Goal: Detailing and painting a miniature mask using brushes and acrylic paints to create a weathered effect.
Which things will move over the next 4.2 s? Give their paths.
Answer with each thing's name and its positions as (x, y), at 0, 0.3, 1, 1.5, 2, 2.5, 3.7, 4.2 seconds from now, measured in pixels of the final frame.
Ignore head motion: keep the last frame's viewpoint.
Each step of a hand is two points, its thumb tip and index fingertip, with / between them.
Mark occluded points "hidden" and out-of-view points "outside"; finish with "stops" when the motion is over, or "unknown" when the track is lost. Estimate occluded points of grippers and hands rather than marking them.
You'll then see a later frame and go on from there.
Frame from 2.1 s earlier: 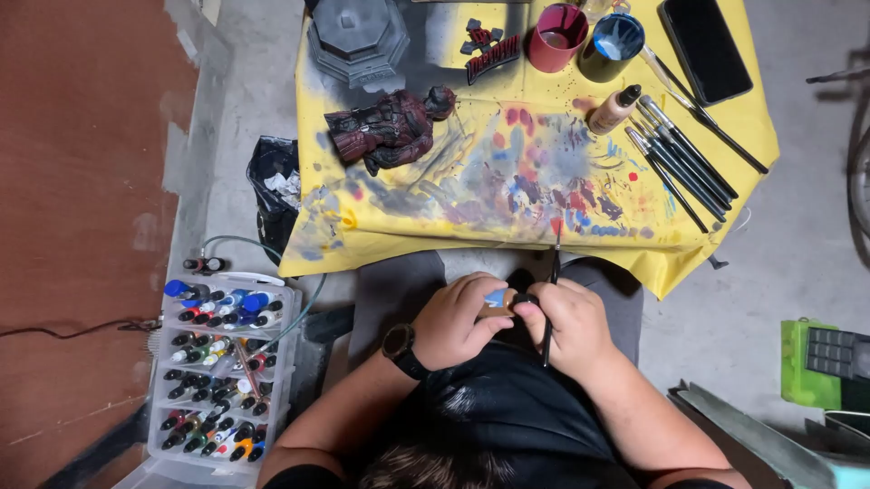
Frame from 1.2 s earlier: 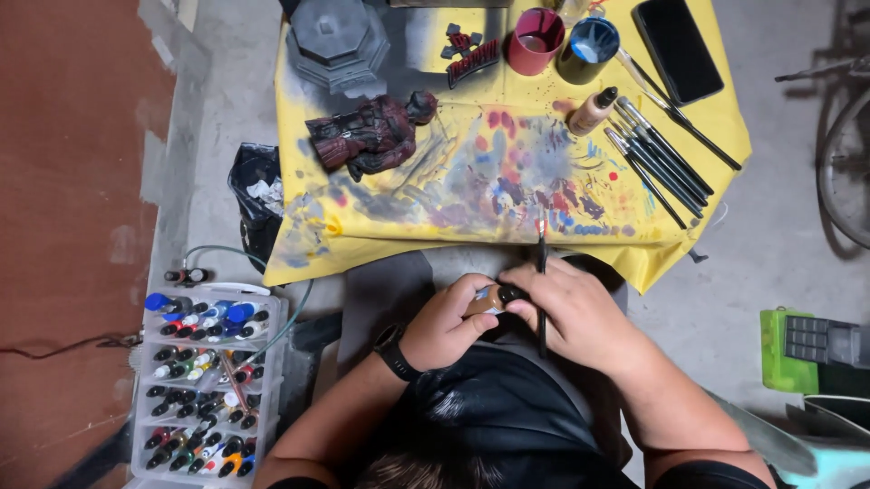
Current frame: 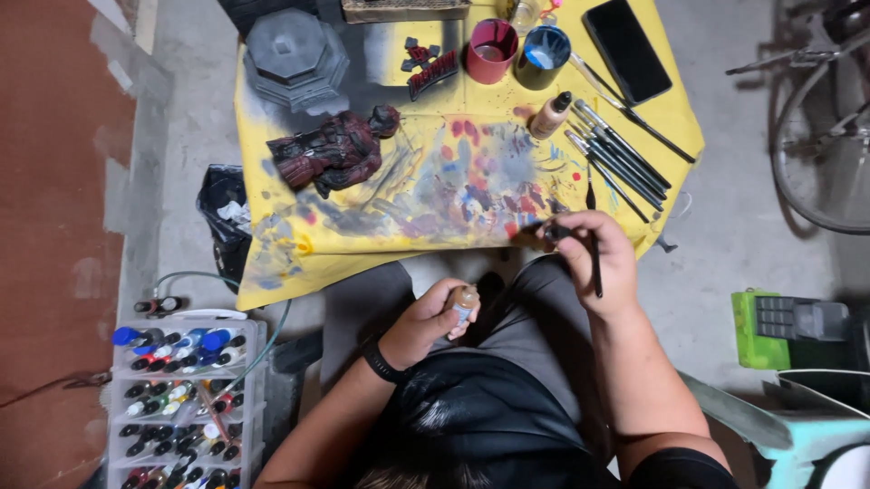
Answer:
brown paint dropper bottle: (462, 307) (457, 298) (448, 285) (448, 263) (441, 246) (466, 167) (486, 121) (486, 121)
beige paint dropper bottle: (548, 120) (548, 120) (548, 120) (548, 120) (548, 120) (548, 116) (495, 281) (493, 318)
small black bottle cap: (555, 231) (571, 205) (575, 180) stops
small black bottle cap: (561, 102) (561, 102) (561, 102) (561, 102) (561, 102) (561, 98) (526, 280) (523, 317)
black-handled fine paintbrush: (594, 234) (617, 209) (626, 175) (576, 248) (586, 253) (579, 110) (554, 281) (538, 303)
left hand: (461, 311)/(475, 292) (459, 308)/(471, 283) (457, 297)/(457, 265) (464, 269)/(453, 236) (452, 255)/(444, 227) (477, 181)/(471, 147) (497, 291)/(502, 256) (512, 335)/(507, 313)
right hand: (561, 242)/(561, 224) (568, 211)/(581, 194) (573, 192)/(589, 170) (585, 243)/(556, 220) (571, 226)/(562, 205) (533, 129)/(565, 89) (523, 289)/(536, 280) (513, 328)/(529, 323)

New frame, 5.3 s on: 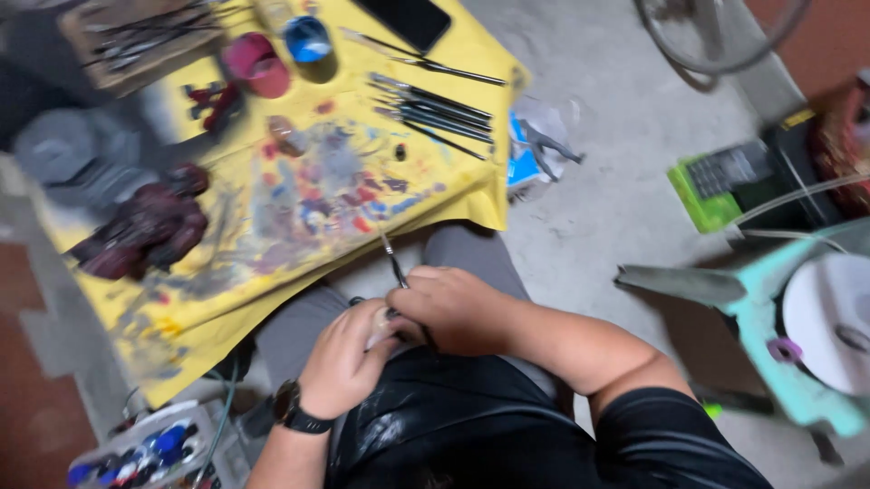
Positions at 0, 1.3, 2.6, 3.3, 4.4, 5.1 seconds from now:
beige paint dropper bottle: (379, 330) (341, 316) (373, 264) (414, 270) (433, 273) (419, 282)
small black bottle cap: (393, 315) (372, 200) (363, 123) stops
black-handled fine paintbrush: (405, 287) (409, 174) (405, 256) (437, 268) (455, 270) (442, 275)
red plastic cup: (258, 65) (258, 65) (258, 65) (261, 60) (276, 193) (305, 225)
left hand: (393, 341)/(393, 312) (341, 326)/(351, 301) (368, 283)/(343, 257) (245, 76)/(208, 19) (295, 214)/(222, 148) (327, 246)/(249, 198)
right hand: (392, 322)/(408, 313) (379, 206)/(370, 182) (373, 272)/(378, 235) (407, 290)/(408, 255) (427, 293)/(430, 259) (416, 302)/(417, 268)

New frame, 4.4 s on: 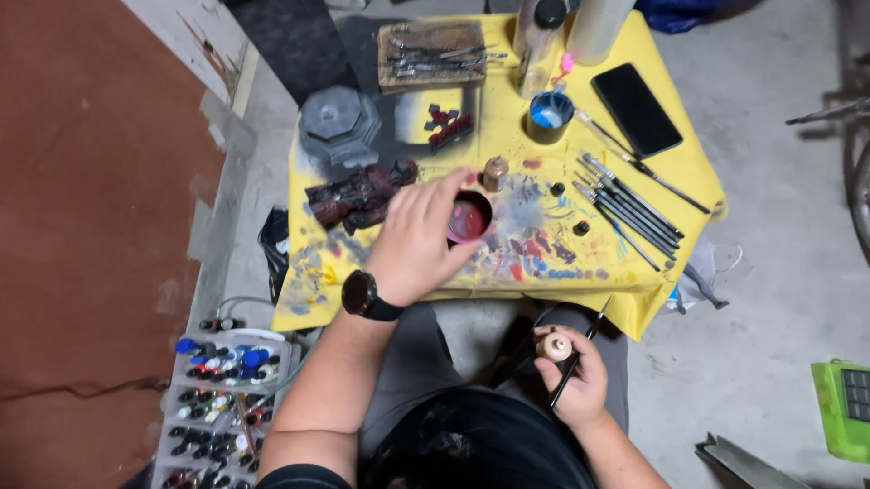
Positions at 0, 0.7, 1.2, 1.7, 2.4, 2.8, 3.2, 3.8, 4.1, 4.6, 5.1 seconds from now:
beige paint dropper bottle: (555, 348) (539, 349) (536, 348) (536, 347) (526, 350) (544, 353) (543, 350) (545, 345) (540, 346) (544, 345) (552, 342)
black-handled fine paintbrush: (578, 356) (563, 354) (561, 353) (559, 351) (551, 352) (568, 358) (568, 353) stops
red plastic cup: (466, 217) (462, 251) (462, 247) (468, 255) (490, 105) (497, 117) (495, 118) (493, 99) (507, 113) (502, 113) (496, 114)
black cup with blue paint inside: (549, 117) (549, 117) (549, 117) (549, 117) (549, 117) (549, 117) (549, 117) (549, 117) (549, 117) (554, 121) (548, 187)
left hand: (482, 244)/(466, 172) (483, 278)/(453, 214) (481, 278)/(447, 209) (474, 259)/(462, 224) (494, 124)/(497, 59) (490, 127)/(515, 65) (502, 130)/(518, 77) (497, 121)/(524, 59) (516, 125)/(538, 84) (553, 138)/(561, 93) (526, 204)/(572, 143)
right hand: (540, 362)/(557, 333) (526, 365)/(541, 335) (524, 365)/(539, 333) (520, 360)/(538, 329) (513, 357)/(528, 338) (529, 359)/(546, 341) (528, 356)/(544, 338) (530, 352)/(545, 335) (527, 353)/(541, 335) (529, 354)/(546, 334) (536, 349)/(553, 332)

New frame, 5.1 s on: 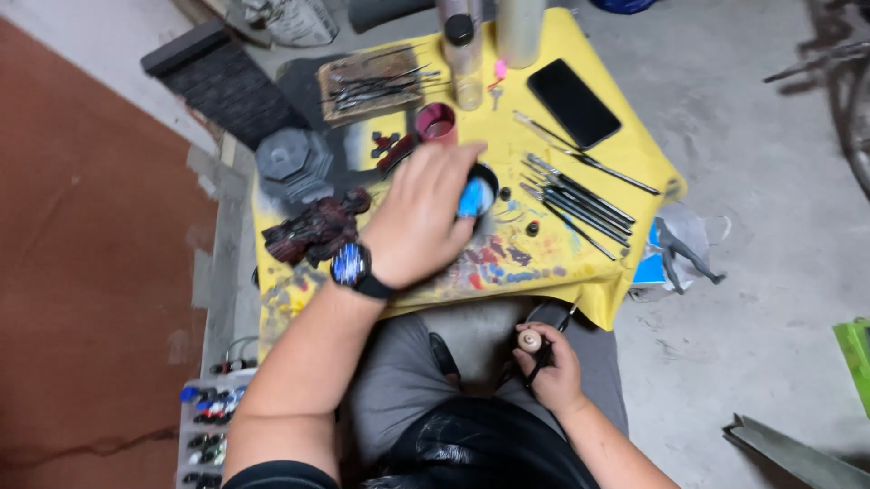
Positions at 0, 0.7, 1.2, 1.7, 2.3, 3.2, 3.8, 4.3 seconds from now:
beige paint dropper bottle: (530, 341) (518, 349) (515, 347) (519, 347) (518, 350) (475, 243) (460, 227) (463, 229)
black-handled fine paintbrush: (549, 346) (541, 346) (538, 347) (543, 346) (543, 347) (511, 234) (495, 213) (500, 211)
black cup with blue paint inside: (474, 193) (404, 264) (375, 281) (419, 259) (427, 246) (418, 245) stops
left hand: (455, 213)/(481, 148) (408, 276)/(397, 225) (376, 307)/(366, 259) (424, 285)/(408, 235) (437, 280)/(400, 216) (432, 272)/(390, 216) (429, 270)/(381, 212) (429, 270)/(382, 213)
right hand: (517, 350)/(530, 331) (503, 358)/(519, 335) (501, 355)/(517, 333) (504, 354)/(522, 335) (502, 358)/(519, 336) (465, 259)/(483, 225) (459, 242)/(464, 212) (466, 240)/(467, 212)

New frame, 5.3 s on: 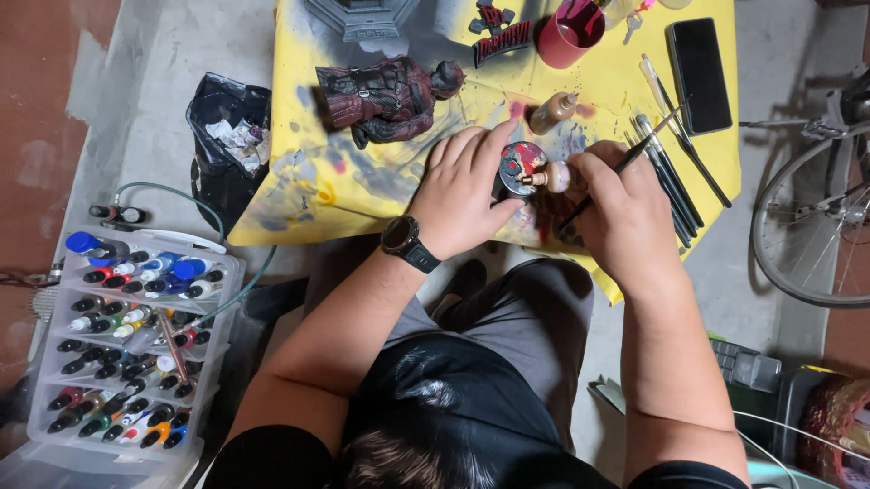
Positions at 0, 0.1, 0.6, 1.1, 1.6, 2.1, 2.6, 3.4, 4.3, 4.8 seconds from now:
beige paint dropper bottle: (553, 177) (551, 176) (547, 176) (545, 175) (545, 176) (544, 175) (543, 175) (543, 176) (615, 179) (582, 172)
black-handled fine paintbrush: (624, 163) (620, 163) (610, 159) (607, 160) (607, 161) (605, 161) (605, 162) (604, 163) hidden hidden
right hand: (578, 184)/(576, 160) (584, 184)/(575, 156) (588, 178)/(568, 157) (584, 175)/(568, 159) (584, 174)/(568, 158) (579, 172)/(566, 160) (577, 174)/(566, 160) (575, 174)/(567, 162) (599, 189)/(630, 160) (563, 187)/(597, 161)

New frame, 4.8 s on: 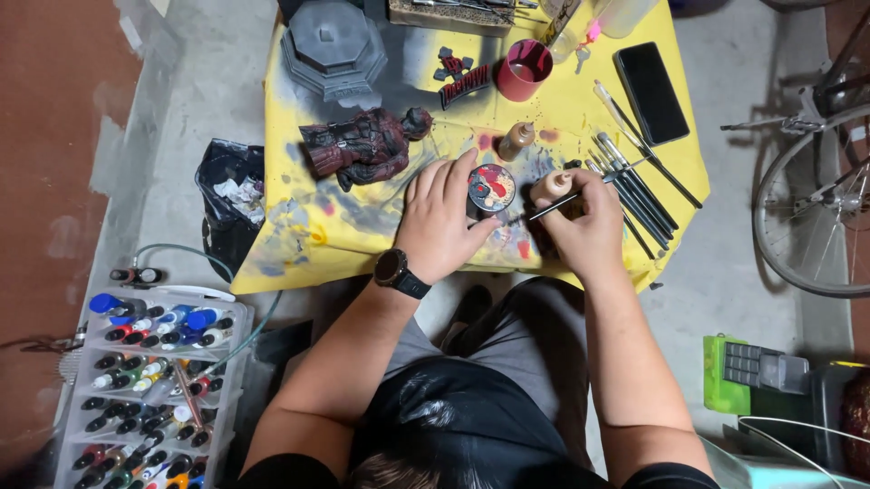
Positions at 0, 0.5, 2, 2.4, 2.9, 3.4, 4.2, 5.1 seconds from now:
brown paint dropper bottle: (517, 140) (514, 140) (535, 193) (525, 193) (523, 191) (521, 192) (520, 193) (569, 187)
black-handled fine paintbrush: hidden hidden (589, 192) (569, 183) (568, 180) (565, 181) (564, 182) (618, 187)
left hand: (492, 226)/(472, 151) (510, 164)/(509, 128) (489, 227)/(476, 144) (484, 222)/(473, 146) stops
right hand: (537, 205)/(564, 178) (533, 206)/(567, 182) (553, 196)/(545, 179) (555, 197)/(536, 179) (547, 192)/(534, 176) (541, 192)/(533, 178) (535, 188)/(531, 178) (561, 203)/(576, 175)

